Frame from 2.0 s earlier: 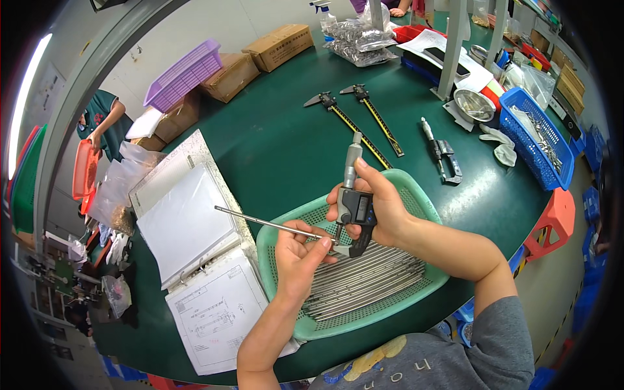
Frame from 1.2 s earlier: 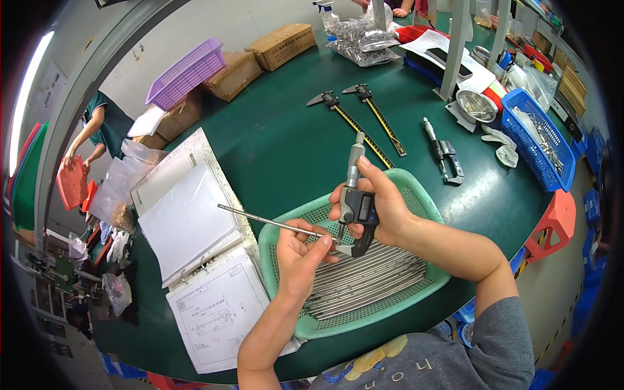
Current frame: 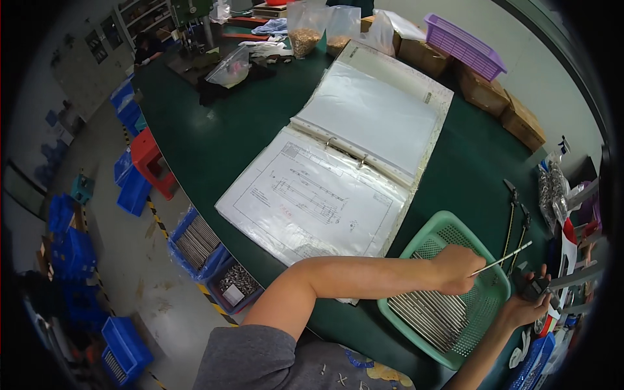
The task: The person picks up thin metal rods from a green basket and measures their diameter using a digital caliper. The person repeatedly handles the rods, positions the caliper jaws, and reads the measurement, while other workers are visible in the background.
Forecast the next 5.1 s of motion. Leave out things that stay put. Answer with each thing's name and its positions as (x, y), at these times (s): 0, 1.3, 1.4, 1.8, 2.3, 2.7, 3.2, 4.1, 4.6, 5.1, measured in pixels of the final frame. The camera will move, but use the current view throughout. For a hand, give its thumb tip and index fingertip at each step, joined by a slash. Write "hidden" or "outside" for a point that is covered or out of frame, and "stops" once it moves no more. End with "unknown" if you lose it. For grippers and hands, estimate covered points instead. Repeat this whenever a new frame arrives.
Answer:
digital micrometer: (537, 289) (512, 276) (500, 283) (489, 287) (492, 287) (497, 280) (489, 280) (500, 280) stops
thin metal rod: (494, 263) (475, 224) (471, 220) (470, 213) (468, 216) (467, 214) (470, 214) (473, 226) stops
left hand: (466, 279)/(468, 275) (483, 242)/(476, 253) (481, 239)/(475, 249) (481, 240)/(477, 245) (482, 245)/(478, 245) (479, 259)/(478, 247) (478, 263)/(480, 249) (473, 265)/(473, 255) stops
right hand: (548, 294)/(547, 272) (503, 280)/(507, 268) (486, 280)/(495, 270) (475, 280)/(484, 277) (480, 276)/(490, 274) (481, 274)/(491, 270) (484, 272)/(485, 268) (524, 272)/(500, 264) stops

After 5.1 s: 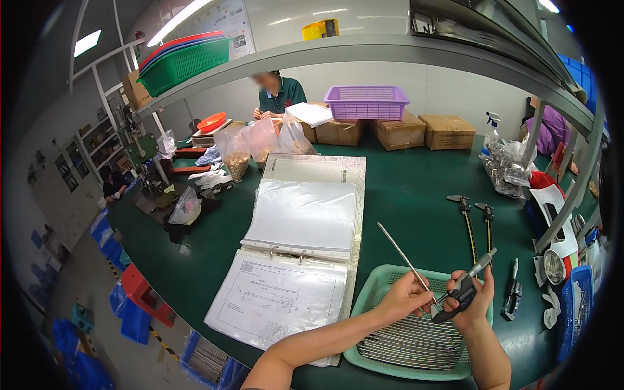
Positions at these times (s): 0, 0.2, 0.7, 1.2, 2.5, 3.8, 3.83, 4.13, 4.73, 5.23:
digital micrometer: (462, 291) (463, 290) (461, 290) (461, 289) (459, 289) (467, 283) (471, 281) (507, 276) (495, 279) (489, 279)
thin metal rod: (409, 263) (409, 263) (446, 261) (458, 261) (465, 265) (451, 260) (447, 259) (476, 284) (463, 310) (462, 310)
left hand: (431, 292)/(428, 284) (432, 293)/(429, 285) (426, 295)/(422, 286) (424, 295)/(421, 286) (424, 295)/(420, 286) (418, 284)/(413, 276) (416, 282)/(411, 274) (409, 310)/(413, 304) (397, 310)/(397, 309) (403, 314)/(404, 310)
right hand: (489, 264)/(459, 275) (490, 264)/(459, 274) (487, 264)/(451, 274) (487, 264)/(449, 274) (485, 264)/(450, 277) (492, 260)/(458, 267) (496, 260)/(462, 265) (535, 275)/(509, 254) (520, 269)/(490, 258) (506, 270)/(482, 264)

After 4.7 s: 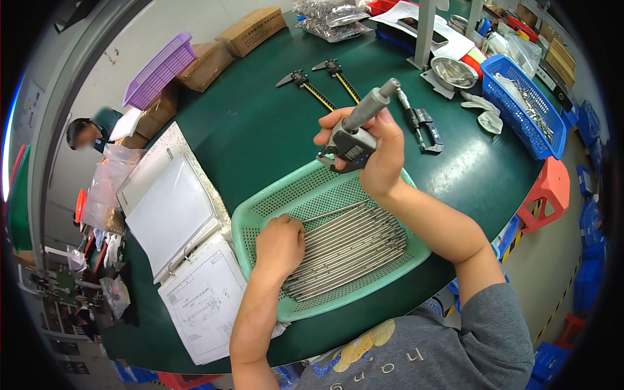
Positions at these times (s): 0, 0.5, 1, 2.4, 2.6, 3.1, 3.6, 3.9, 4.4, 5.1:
digital micrometer: (353, 139) (344, 147) (343, 146) (321, 179) stops
thin metal rod: hidden hidden (246, 183) (243, 196) (243, 198) stops
left hand: (297, 234)/(296, 234) (302, 235)/(302, 230) (255, 206)/(271, 210) (277, 208)/(266, 194) stops
right hand: (382, 105)/(328, 120) (358, 121)/(322, 134) (357, 117)/(319, 138) (330, 133)/(300, 173) (331, 131)/(300, 172) (333, 128)/(301, 173) (331, 132)/(298, 174) stops

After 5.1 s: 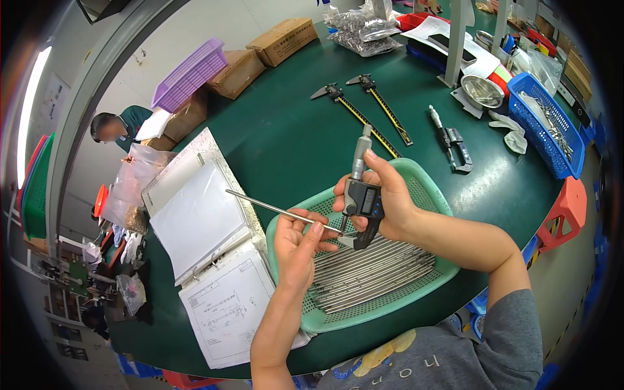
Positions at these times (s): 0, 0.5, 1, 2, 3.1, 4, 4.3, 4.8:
digital micrometer: (361, 195) (361, 207) (368, 205) (374, 193) (388, 157) (373, 187) (374, 192) (361, 207)
thin metal rod: (285, 213) (260, 201) hidden hidden hidden hidden hidden hidden
thin metal rod: hidden hidden hidden (312, 195) (332, 198) (290, 211) (287, 190) (271, 218)
left hand: (318, 222)/(308, 211) (309, 222)/(300, 210) (324, 241)/(322, 230) (307, 220)/(310, 219) (327, 207)/(324, 209) (298, 210)/(294, 216) (319, 200)/(310, 198) (316, 217)/(317, 211)
right hand: (371, 149)/(340, 191) (374, 160)/(330, 209) (381, 155)/(335, 210) (362, 179)/(356, 177) (376, 141)/(375, 139) (357, 169)/(370, 176) (360, 180)/(359, 175) (348, 194)/(343, 197)

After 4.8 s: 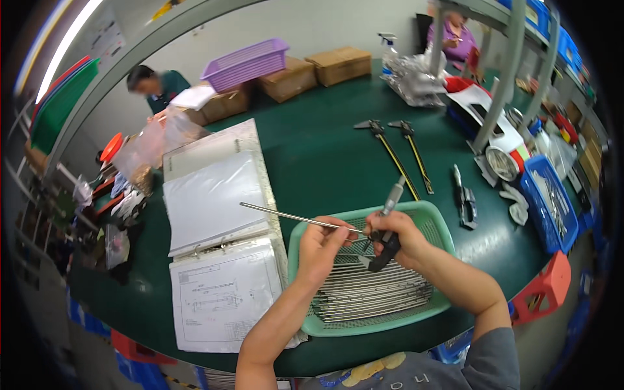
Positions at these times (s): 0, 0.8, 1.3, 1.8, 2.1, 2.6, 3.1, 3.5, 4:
digital micrometer: (385, 232) (394, 222) (392, 223) (391, 222) (391, 223) (391, 224) (390, 224) (400, 213) (422, 193)
thin metal rod: (303, 219) (318, 222) (319, 222) (319, 222) (319, 222) (318, 222) (318, 222) (330, 209) (369, 230)
left hand: (345, 230)/(346, 226) (346, 237)/(345, 235) (347, 238)/(347, 236) (348, 238)/(347, 236) (353, 244)/(348, 236) (352, 243)/(345, 235) (349, 241)/(344, 235) (330, 247)/(337, 239) (345, 270)/(363, 267)
right hand: (379, 218)/(372, 220) (409, 190)/(377, 213) (406, 190)/(374, 213) (407, 188)/(374, 214) (408, 188)/(374, 214) (407, 189)/(373, 214) (407, 189)/(374, 216) (403, 191)/(387, 200) (412, 184)/(414, 178)

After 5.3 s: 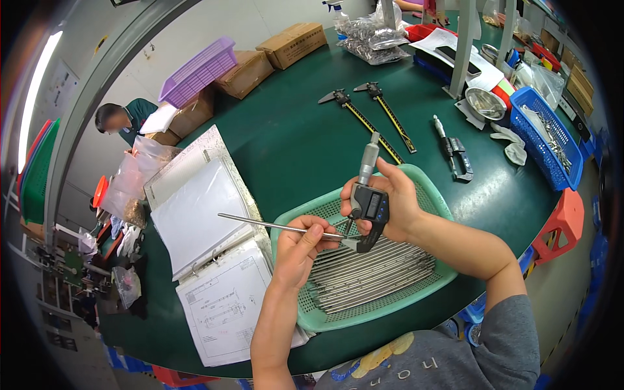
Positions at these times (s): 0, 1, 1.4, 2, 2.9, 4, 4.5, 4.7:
digital micrometer: (369, 200) (365, 208) (364, 208) (365, 208) (382, 180) (449, 382) (385, 228) (347, 213)
left hand: (317, 225)/(324, 224) (328, 234)/(329, 226) (330, 237)/(327, 226) (331, 236)/(326, 226) (319, 222)/(324, 221) (380, 233)/(379, 231) (384, 256)/(380, 245) (375, 247)/(373, 240)
right hand: (380, 156)/(347, 194) (370, 164)/(344, 204) (371, 165)/(342, 202) (373, 162)/(343, 202) (390, 143)/(355, 177) (439, 381)/(460, 371) (372, 216)/(394, 224) (325, 193)/(343, 214)

